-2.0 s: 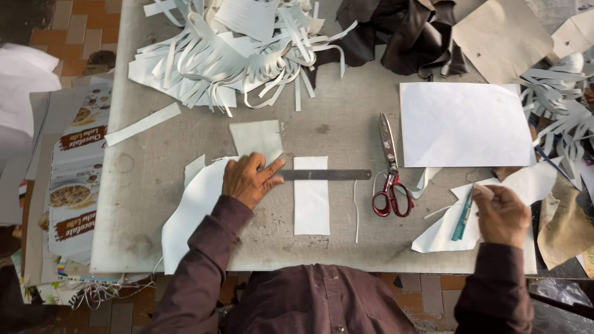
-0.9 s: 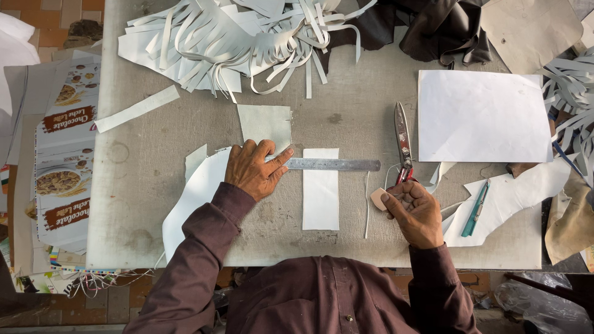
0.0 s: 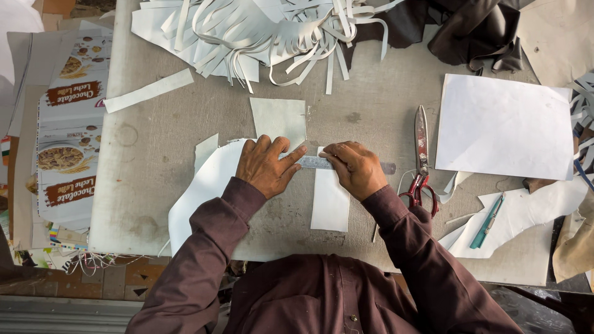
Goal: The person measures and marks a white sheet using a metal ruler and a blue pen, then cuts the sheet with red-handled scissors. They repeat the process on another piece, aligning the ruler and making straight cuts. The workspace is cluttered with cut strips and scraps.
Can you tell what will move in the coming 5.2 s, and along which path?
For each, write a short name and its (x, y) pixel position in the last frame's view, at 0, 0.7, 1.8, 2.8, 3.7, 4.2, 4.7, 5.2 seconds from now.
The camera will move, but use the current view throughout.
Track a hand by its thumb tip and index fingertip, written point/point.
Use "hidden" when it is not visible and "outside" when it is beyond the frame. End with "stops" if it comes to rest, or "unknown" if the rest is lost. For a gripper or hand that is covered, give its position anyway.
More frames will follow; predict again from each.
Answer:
metal ruler: (320, 162) (331, 163) (364, 244) (329, 230) stops
small tan tailor's chalk: hidden (390, 163) hidden hidden hidden hidden (441, 238) (441, 235)
left hand: (297, 168)/(304, 151) (300, 172)/(304, 151) (311, 284)/(334, 251) (332, 226)/(334, 182) (334, 226)/(334, 182) (334, 227)/(336, 183) (334, 225)/(341, 186) (334, 224)/(342, 188)
right hand: (328, 158)/(325, 151) (393, 163)/(394, 159) (349, 317)/(342, 313) (325, 287)/(321, 283) (326, 287)/(322, 284) (328, 287)/(323, 284) (457, 228)/(458, 226) (486, 229)/(495, 226)

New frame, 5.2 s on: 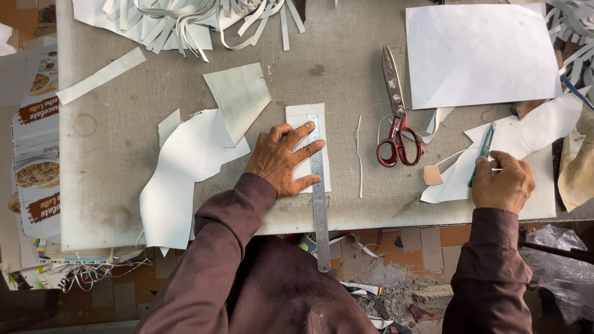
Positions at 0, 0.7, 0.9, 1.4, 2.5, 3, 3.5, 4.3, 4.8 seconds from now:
teal utility knife: (484, 152) (458, 181) (398, 199) (355, 239) (323, 129) (322, 143) (326, 219) (318, 248) (319, 250)
left hand: (319, 183)/(321, 145) (318, 182)/(321, 143) (318, 182)/(319, 141) (317, 182)/(314, 134) (314, 200)/(312, 129) (315, 200)/(312, 130) (314, 198)/(312, 128) (307, 200)/(314, 143) (309, 201)/(315, 144)
right hand: (482, 165)/(491, 160) (447, 199)/(458, 189) (397, 208)/(394, 203) (353, 235)/(351, 229) (325, 136)/(328, 123) (325, 149)/(327, 137) (328, 223)/(330, 206) (321, 254)/(322, 247) (322, 256)/(323, 249)

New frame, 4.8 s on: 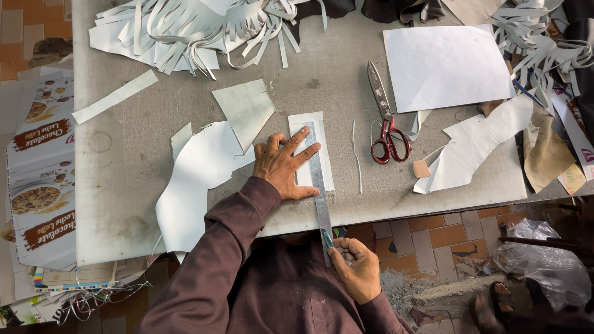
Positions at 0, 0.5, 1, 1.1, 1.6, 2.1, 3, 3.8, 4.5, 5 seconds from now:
teal utility knife: (329, 243) (328, 244) (330, 241) (338, 238) (326, 142) (321, 133) (335, 222) (322, 241) stops
left hand: (315, 201)/(317, 149) (314, 201)/(317, 149) (314, 201)/(310, 141) (313, 201)/(309, 141) (313, 197)/(307, 135) (317, 199)/(309, 134) (315, 197)/(309, 133) (313, 194)/(309, 144) (312, 197)/(306, 140) (312, 195)/(305, 141)
right hand: (332, 250)/(331, 245) (329, 251)/(329, 245) (333, 249)/(334, 243) (339, 244)/(340, 238) (326, 152)/(328, 137) (320, 141)/(323, 128) (331, 224)/(333, 210) (323, 247)/(322, 239) stops

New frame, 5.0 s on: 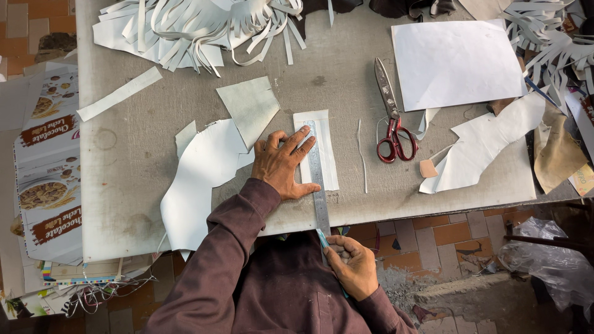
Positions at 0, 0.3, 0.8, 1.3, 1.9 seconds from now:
teal utility knife: (325, 243) (324, 243) (345, 236) (321, 131) (321, 130)
right hand: (327, 250)/(326, 240) (327, 249)/(326, 240) (342, 230)/(343, 218) (321, 139)/(323, 127) (321, 138)/(323, 126)

